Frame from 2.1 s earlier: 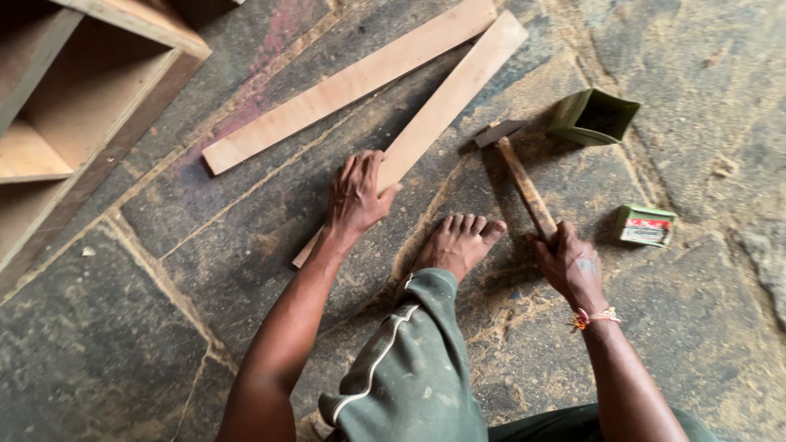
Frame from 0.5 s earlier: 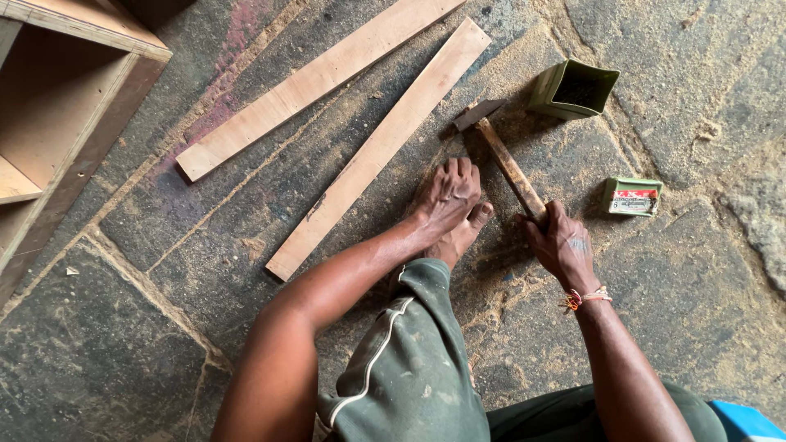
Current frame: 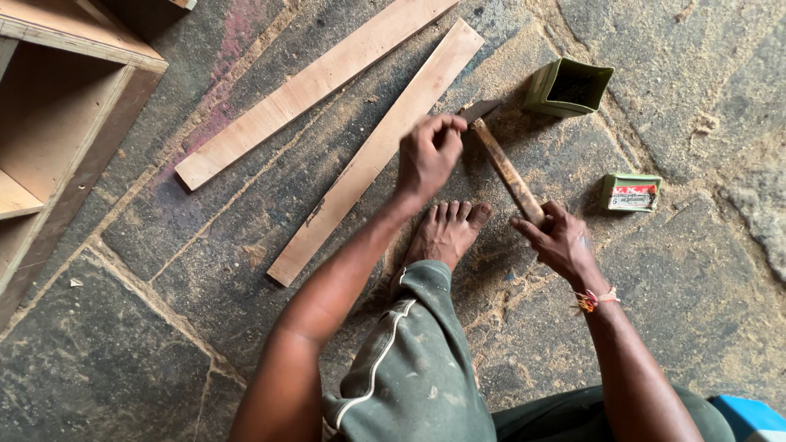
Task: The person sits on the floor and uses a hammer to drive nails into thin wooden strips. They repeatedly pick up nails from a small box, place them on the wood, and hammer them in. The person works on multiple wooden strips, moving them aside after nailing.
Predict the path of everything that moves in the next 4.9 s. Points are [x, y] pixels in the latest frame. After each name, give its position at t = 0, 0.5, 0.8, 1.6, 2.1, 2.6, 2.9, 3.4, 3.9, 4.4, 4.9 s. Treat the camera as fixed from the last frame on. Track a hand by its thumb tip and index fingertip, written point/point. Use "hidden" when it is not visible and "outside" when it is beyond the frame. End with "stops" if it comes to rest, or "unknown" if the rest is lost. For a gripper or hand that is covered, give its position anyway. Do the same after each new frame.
hammer with wooden handle: [507, 171] [513, 164] [537, 147] [499, 109] [502, 114] [516, 98] [512, 100] [502, 102] [514, 103] [495, 117] [520, 152]
left hand: [453, 133]/[457, 132] [457, 44]/[461, 35] [456, 49]/[459, 26] [454, 46]/[455, 26] [458, 43]/[452, 21] [439, 82]/[436, 71] [440, 84]/[439, 72] [441, 79]/[445, 60] [442, 84]/[441, 65] [444, 89]/[442, 75] [441, 77]/[438, 67]
right hand: [518, 223]/[536, 224] [512, 224]/[521, 227] [519, 210]/[533, 201] [499, 173]/[507, 172] [505, 171]/[512, 181] [507, 162]/[514, 164] [508, 162]/[518, 172] [501, 163]/[510, 176] [508, 163]/[517, 173] [499, 167]/[509, 176] [523, 211]/[534, 222]

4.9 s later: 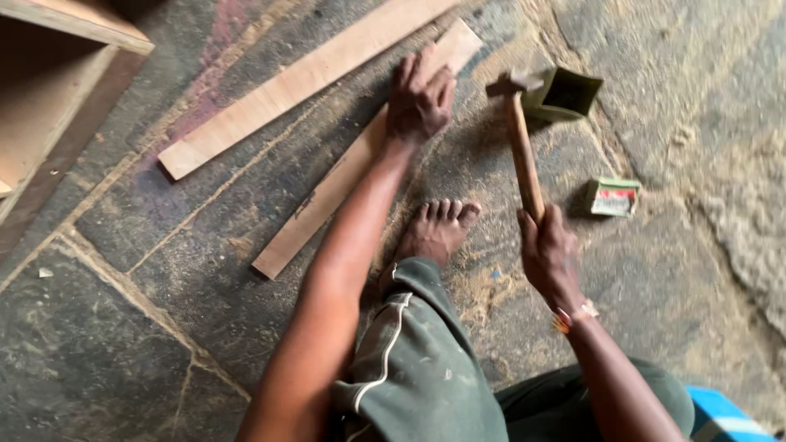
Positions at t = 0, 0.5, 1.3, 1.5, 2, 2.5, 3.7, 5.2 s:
hammer with wooden handle: [523, 156] [530, 187] [535, 189] [535, 189] [535, 192] [524, 185] [459, 150] [509, 139]
thin wooden strip: [367, 149] [374, 148] [374, 148] [374, 148] [374, 148] [374, 148] [365, 145] [389, 146]
left hand: [448, 80]/[445, 69] [472, 180]/[483, 178] [422, 208]/[465, 176] [448, 229]/[468, 192] [471, 176]/[471, 174] [411, 127]/[414, 121] [417, 99]/[410, 81] [415, 127]/[430, 104]
right hand: [525, 213]/[534, 224] [540, 239]/[550, 252] [544, 241]/[556, 253] [544, 242]/[556, 254] [545, 243]/[558, 256] [528, 238]/[544, 247] [475, 204]/[488, 210] [513, 196]/[524, 206]

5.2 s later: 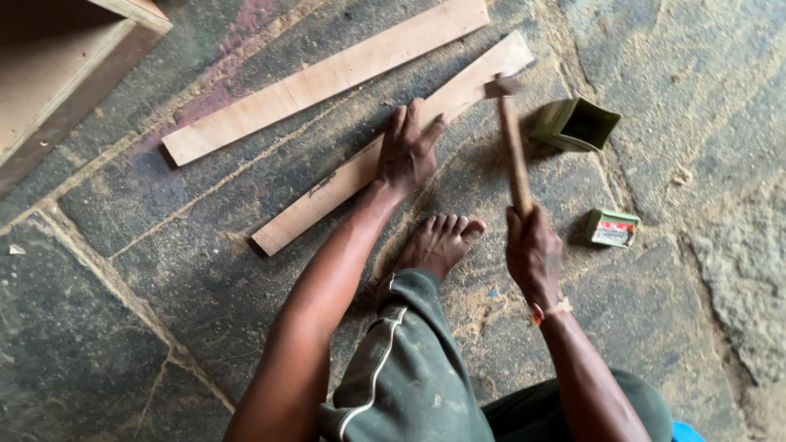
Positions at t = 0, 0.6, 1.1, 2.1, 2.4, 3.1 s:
hammer with wooden handle: [515, 153] [502, 151] [545, 167] [500, 197] stops
thin wooden strip: [393, 145] [391, 143] [397, 136] [398, 112] [401, 115] [392, 119]
left hand: [423, 129]/[441, 108] [428, 134]/[448, 121] [424, 136]/[437, 116] [448, 94]/[448, 76] [416, 128]/[415, 112] [380, 126]/[380, 114]
right hand: [512, 210]/[521, 221] [510, 206]/[521, 217] [518, 204]/[528, 207] [555, 187]/[569, 175] [597, 121]/[593, 117] [594, 145]/[602, 136]

